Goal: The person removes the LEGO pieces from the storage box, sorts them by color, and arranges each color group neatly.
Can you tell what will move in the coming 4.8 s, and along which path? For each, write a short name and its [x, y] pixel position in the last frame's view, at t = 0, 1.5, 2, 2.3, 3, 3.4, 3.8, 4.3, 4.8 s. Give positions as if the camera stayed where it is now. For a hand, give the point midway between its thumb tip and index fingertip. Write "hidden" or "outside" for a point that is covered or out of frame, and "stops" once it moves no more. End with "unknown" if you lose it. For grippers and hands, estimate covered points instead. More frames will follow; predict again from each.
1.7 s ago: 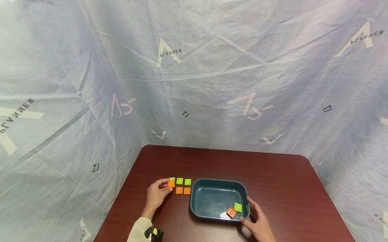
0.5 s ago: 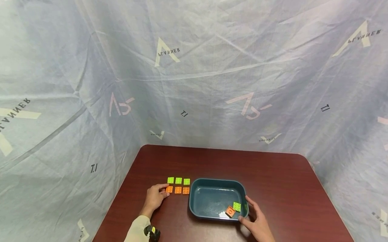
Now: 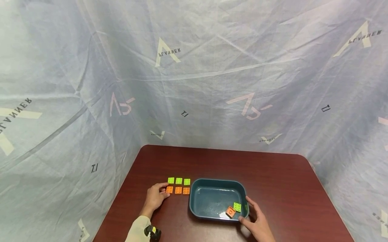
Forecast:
left hand: [169, 189] [193, 180] [211, 187] [225, 197] [233, 209] [234, 212] stops

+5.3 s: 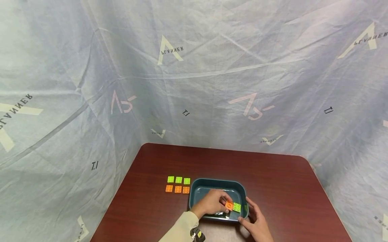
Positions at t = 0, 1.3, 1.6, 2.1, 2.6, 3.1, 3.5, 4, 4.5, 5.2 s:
orange LEGO brick: [229, 206] [217, 190] [213, 186] [206, 181] [197, 178] [182, 177] [171, 179] [161, 184] [163, 187] [163, 188]
left hand: [231, 209] [219, 191] [214, 188] [207, 182] [197, 180] [183, 178] [170, 180] [161, 185] stops

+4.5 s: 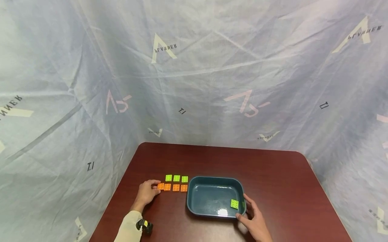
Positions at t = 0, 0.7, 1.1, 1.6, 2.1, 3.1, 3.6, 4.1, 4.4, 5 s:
left hand: [159, 187] [160, 187] [159, 187] [158, 187] [160, 178] [198, 181] [219, 188] [233, 199] [236, 202] [238, 205]

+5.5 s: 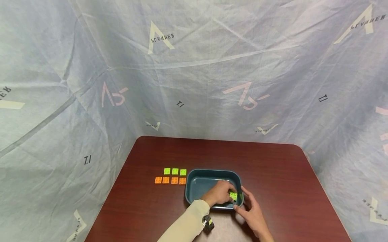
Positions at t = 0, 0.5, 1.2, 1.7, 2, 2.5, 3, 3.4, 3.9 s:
lime green LEGO brick: [233, 196] [234, 194] [230, 187] [222, 178] [211, 172] [191, 163] [175, 163] [170, 163] [162, 165]
left hand: [236, 198] [237, 196] [234, 189] [224, 179] [214, 173] [193, 164] [176, 163] [170, 163] [162, 167]

